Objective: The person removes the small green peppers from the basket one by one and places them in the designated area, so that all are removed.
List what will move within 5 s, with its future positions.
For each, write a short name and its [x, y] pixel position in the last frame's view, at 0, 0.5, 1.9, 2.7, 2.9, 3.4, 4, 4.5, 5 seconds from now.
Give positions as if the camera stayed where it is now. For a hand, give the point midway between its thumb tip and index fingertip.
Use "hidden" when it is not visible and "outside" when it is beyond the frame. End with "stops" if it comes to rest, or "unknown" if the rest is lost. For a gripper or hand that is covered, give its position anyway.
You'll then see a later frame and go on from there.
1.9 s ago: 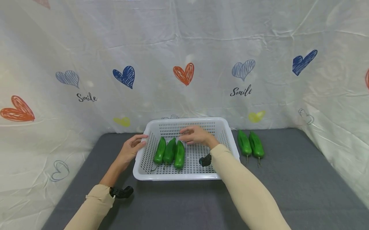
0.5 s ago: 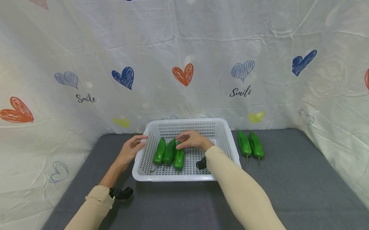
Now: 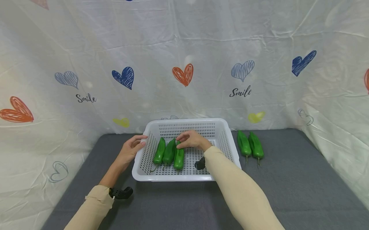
small green pepper: [179, 157] [180, 156] [178, 147] [175, 139] [178, 137] [185, 132] [196, 130] [208, 129] [219, 129]
right hand: [175, 144] [175, 144] [174, 134] [172, 126] [174, 124] [181, 118] [192, 117] [205, 115] [216, 113]

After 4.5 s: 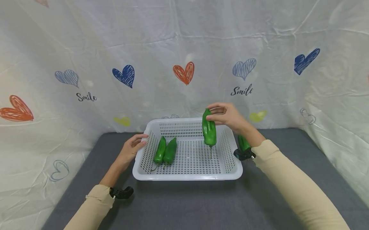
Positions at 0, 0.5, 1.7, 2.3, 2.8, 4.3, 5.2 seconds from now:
small green pepper: [209, 128] [220, 128] [252, 132] [264, 137] [269, 138] [267, 143] [267, 143]
right hand: [206, 114] [218, 112] [250, 117] [262, 122] [268, 125] [266, 132] [271, 129]

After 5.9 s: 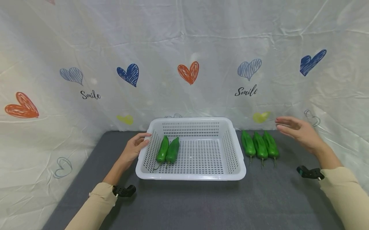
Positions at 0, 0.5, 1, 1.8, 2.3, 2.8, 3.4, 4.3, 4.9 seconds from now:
right hand: [276, 124] [260, 122] [239, 115] [201, 108] [184, 114] [174, 124] [174, 135] [173, 139] [170, 141]

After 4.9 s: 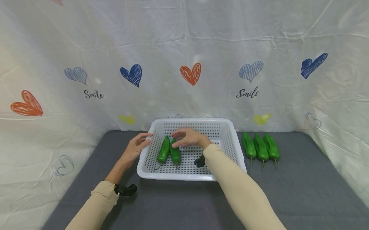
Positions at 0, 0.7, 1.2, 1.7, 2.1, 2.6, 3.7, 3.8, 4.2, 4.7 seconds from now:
small green pepper: [175, 152] [176, 155] [176, 156] [176, 156] [175, 157] [174, 158] [175, 151] [174, 149] [173, 142] [169, 134]
right hand: [171, 141] [170, 143] [170, 143] [169, 144] [169, 145] [168, 148] [167, 140] [166, 138] [167, 129] [166, 121]

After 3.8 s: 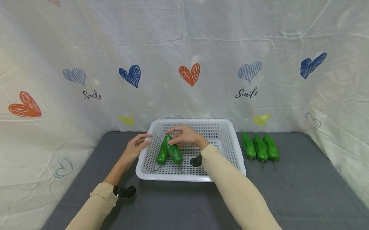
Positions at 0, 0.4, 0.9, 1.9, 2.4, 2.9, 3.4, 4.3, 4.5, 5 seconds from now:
small green pepper: [174, 150] [172, 142] [168, 134] [187, 126] [202, 129] [217, 128] [236, 130] [265, 142] [272, 143] [284, 145]
right hand: [166, 139] [166, 130] [165, 122] [185, 112] [200, 115] [216, 114] [234, 114] [265, 126] [272, 129] [283, 132]

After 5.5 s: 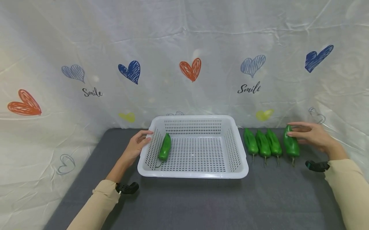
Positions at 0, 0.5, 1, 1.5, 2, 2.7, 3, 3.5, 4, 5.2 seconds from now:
right hand: [287, 130] [285, 132] [284, 132] [283, 133] [290, 132] [293, 125] [284, 123] [268, 119] [251, 112] [191, 109]

